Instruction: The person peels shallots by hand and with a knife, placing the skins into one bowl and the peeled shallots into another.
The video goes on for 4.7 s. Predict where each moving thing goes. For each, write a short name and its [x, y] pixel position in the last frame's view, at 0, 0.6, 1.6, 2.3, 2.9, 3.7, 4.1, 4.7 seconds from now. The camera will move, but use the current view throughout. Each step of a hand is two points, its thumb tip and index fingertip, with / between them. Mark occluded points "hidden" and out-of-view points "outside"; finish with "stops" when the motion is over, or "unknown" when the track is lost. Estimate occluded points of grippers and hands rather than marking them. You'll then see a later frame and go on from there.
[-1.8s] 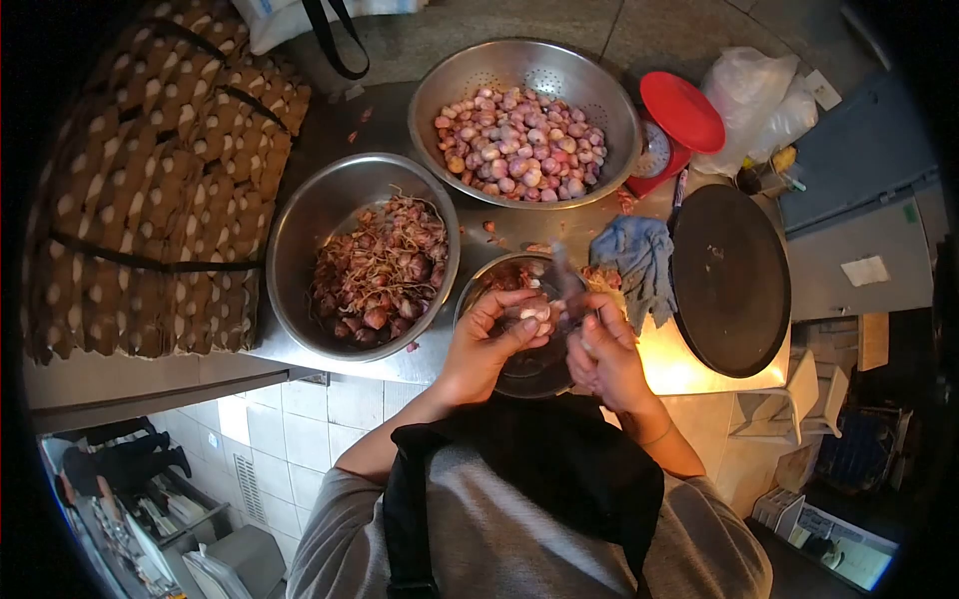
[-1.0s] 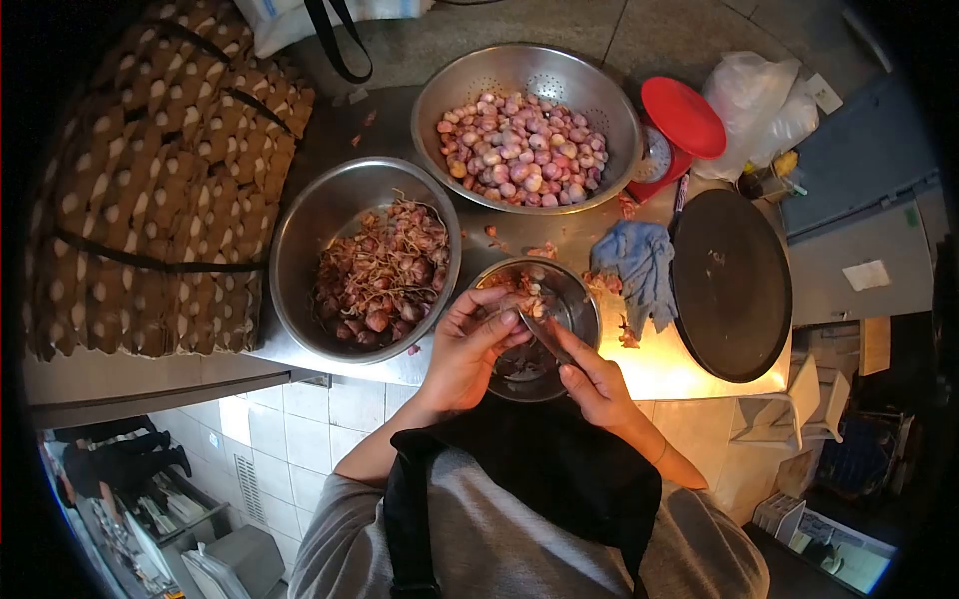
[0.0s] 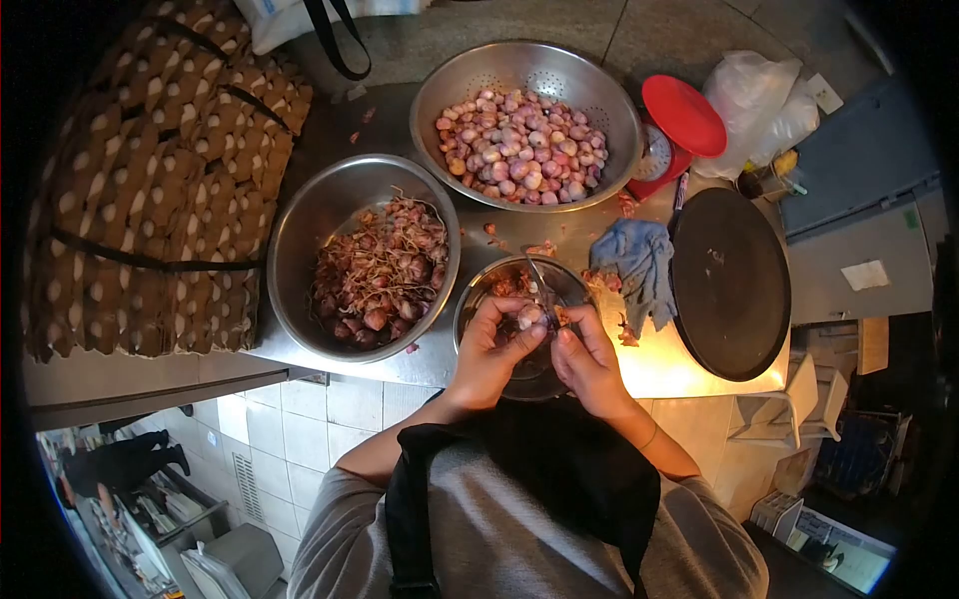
small kitchen knife: [544, 295] [564, 297] [553, 327] [563, 311] [552, 319] [542, 333] [538, 329] [557, 324]
plump pink shallot: [530, 319] [511, 307] [532, 333] [530, 319] stops
left hand: [535, 330]/[527, 306] [497, 305]/[509, 281] [509, 313]/[528, 318] [515, 321]/[533, 297] [524, 335]/[530, 301] [513, 324]/[524, 297] [518, 328]/[519, 300] [513, 321]/[514, 304]
right hand: [563, 334]/[555, 325] [577, 328]/[567, 288] [571, 356]/[554, 325] [579, 341]/[570, 303] [565, 351]/[553, 319] [557, 360]/[550, 318] [559, 357]/[547, 323] [571, 354]/[559, 316]

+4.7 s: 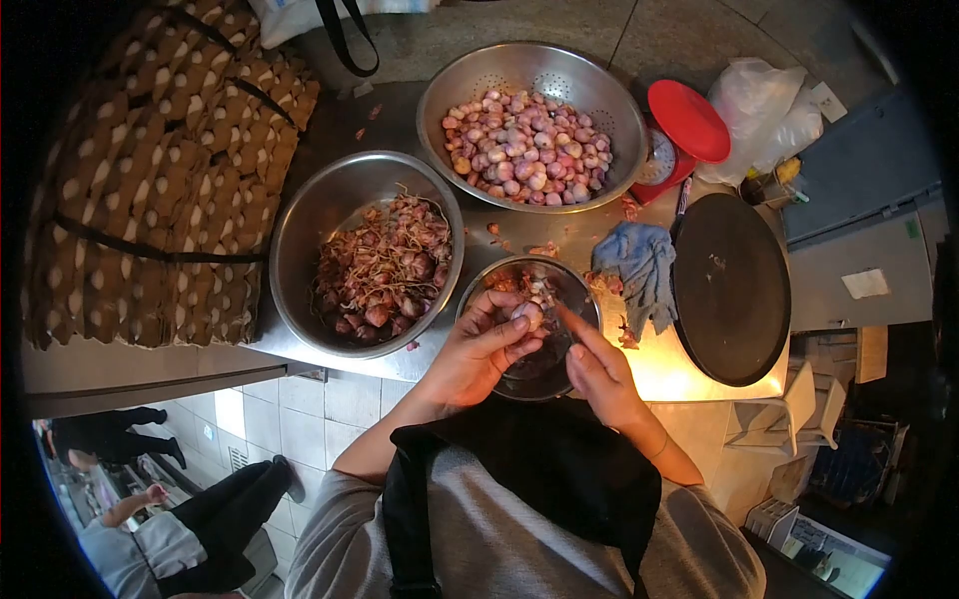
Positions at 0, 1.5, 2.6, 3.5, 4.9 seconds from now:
small kitchen knife: [559, 323] [565, 296] [546, 315] [548, 310] [541, 330]
right hand: [573, 354]/[561, 316] [579, 327]/[571, 295] [564, 350]/[557, 310] [565, 351]/[556, 318] [564, 360]/[552, 319]

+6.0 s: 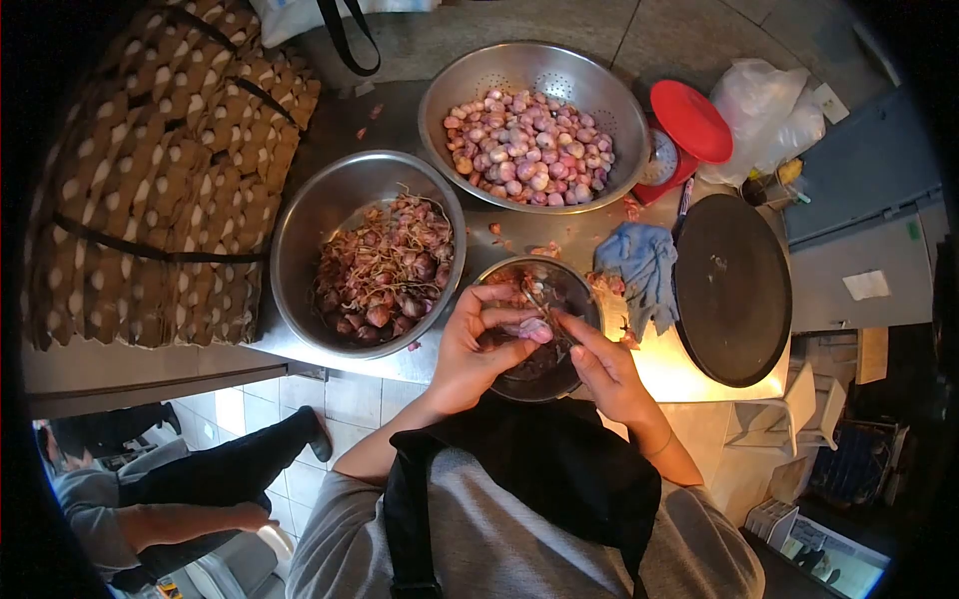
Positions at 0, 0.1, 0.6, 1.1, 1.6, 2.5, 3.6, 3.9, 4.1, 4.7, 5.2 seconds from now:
small kitchen knife: [550, 322] [560, 314] [557, 312] [587, 302] [592, 298] [597, 299] [539, 327] [555, 312] [566, 300] [569, 307] [571, 309]
small purple shallot: hidden hidden hidden hidden hidden [552, 307] [532, 337] [538, 335] [540, 330] [532, 342] [553, 336]
left hand: [529, 343]/[509, 291] [528, 341]/[509, 289] [532, 343]/[514, 294] [533, 197]/[530, 156] [521, 343]/[527, 339] [551, 316]/[559, 300] [537, 343]/[526, 301] [540, 342]/[521, 283] [534, 329]/[530, 291] [529, 328]/[530, 315] [550, 332]/[549, 322]
right hand: [574, 352]/[564, 316] [578, 349]/[567, 318] [577, 343]/[565, 318] [599, 339]/[586, 306] [605, 336]/[593, 308] [606, 338]/[601, 302] [557, 357]/[554, 328] [575, 341]/[559, 329] [591, 329]/[565, 319] [583, 339]/[576, 301] [591, 347]/[575, 314]

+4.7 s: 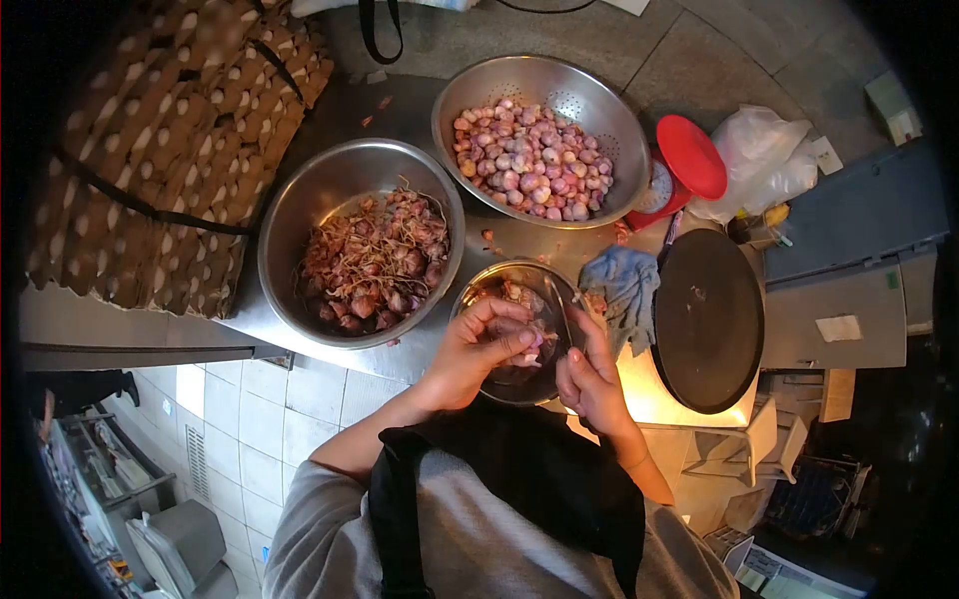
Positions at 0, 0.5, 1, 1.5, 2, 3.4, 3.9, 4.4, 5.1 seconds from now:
small kitchen knife: [563, 317] [563, 320] [556, 327] [555, 322] [583, 320] [543, 321] [549, 329] [545, 335] [544, 341]
small purple shallot: [526, 347] [545, 344] [539, 339] [536, 331] hidden hidden hidden hidden hidden
left hand: [525, 333]/[527, 321] [543, 340]/[542, 330] [528, 327]/[535, 314] [534, 332]/[524, 283] [521, 178]/[519, 154] [354, 249]/[360, 240] [365, 257]/[370, 233] [516, 328]/[525, 291] [536, 347]/[527, 327]
right hand: [575, 350]/[569, 312] [580, 359]/[566, 325] [572, 367]/[560, 328] [569, 361]/[560, 326] [587, 358]/[583, 324] [557, 364]/[547, 332] [561, 367]/[553, 338] [558, 374]/[554, 332] [559, 376]/[559, 334]

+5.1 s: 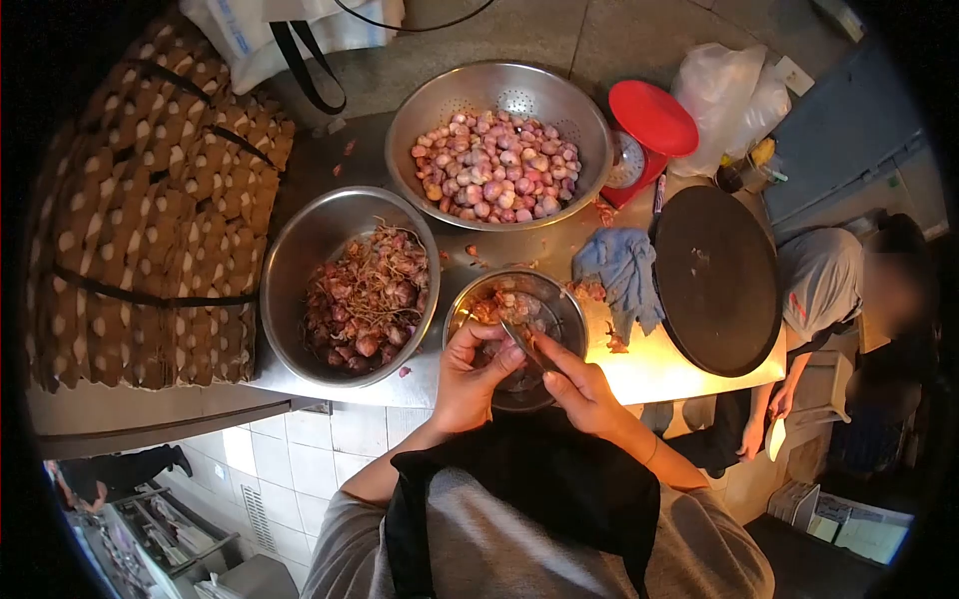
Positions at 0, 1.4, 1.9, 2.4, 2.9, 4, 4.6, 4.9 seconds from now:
small kitchen knife: [526, 346] [582, 290] [525, 345] [532, 326] [527, 323] [517, 331] [533, 317] [524, 332]
left hand: [517, 354]/[505, 336] [493, 333]/[498, 312] [507, 338]/[495, 321] [532, 367]/[520, 343] [526, 353]/[516, 315] [508, 343]/[493, 315] [509, 347]/[485, 316] [509, 345]/[482, 318]
right hand: [547, 377]/[540, 336] [596, 323]/[585, 298] [544, 378]/[534, 336] [550, 355]/[540, 339] [548, 352]/[542, 342] [540, 370]/[525, 329] [548, 350]/[542, 319] [535, 365]/[526, 327]

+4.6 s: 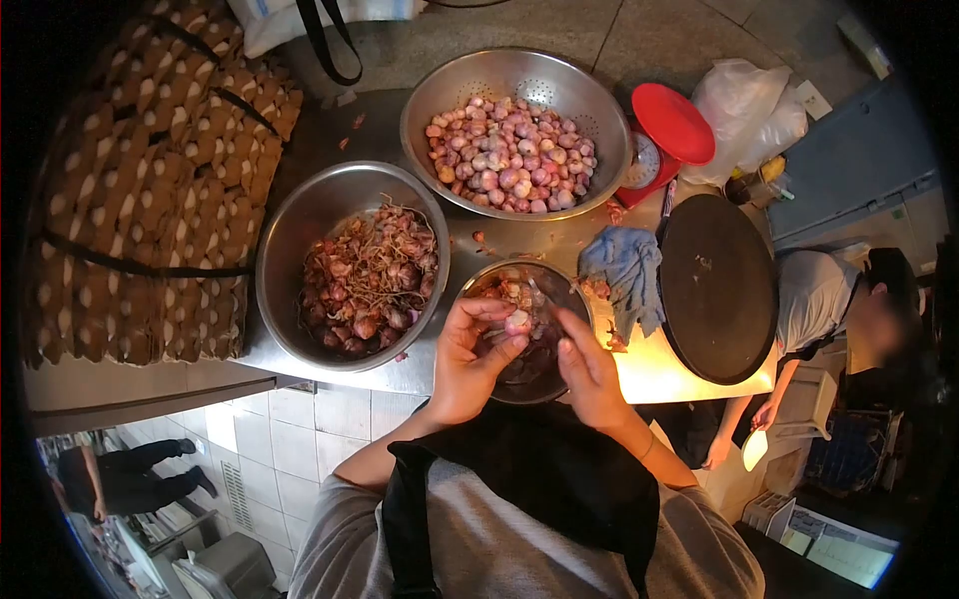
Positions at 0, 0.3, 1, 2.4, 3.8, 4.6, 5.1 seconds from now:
small kitchen knife: [547, 311] [537, 326] [539, 329] [550, 307] [528, 324] stops
right hand: [561, 346]/[556, 314] [548, 361]/[539, 322] [553, 359]/[544, 320] [574, 341]/[549, 318] [552, 361]/[549, 319] stops

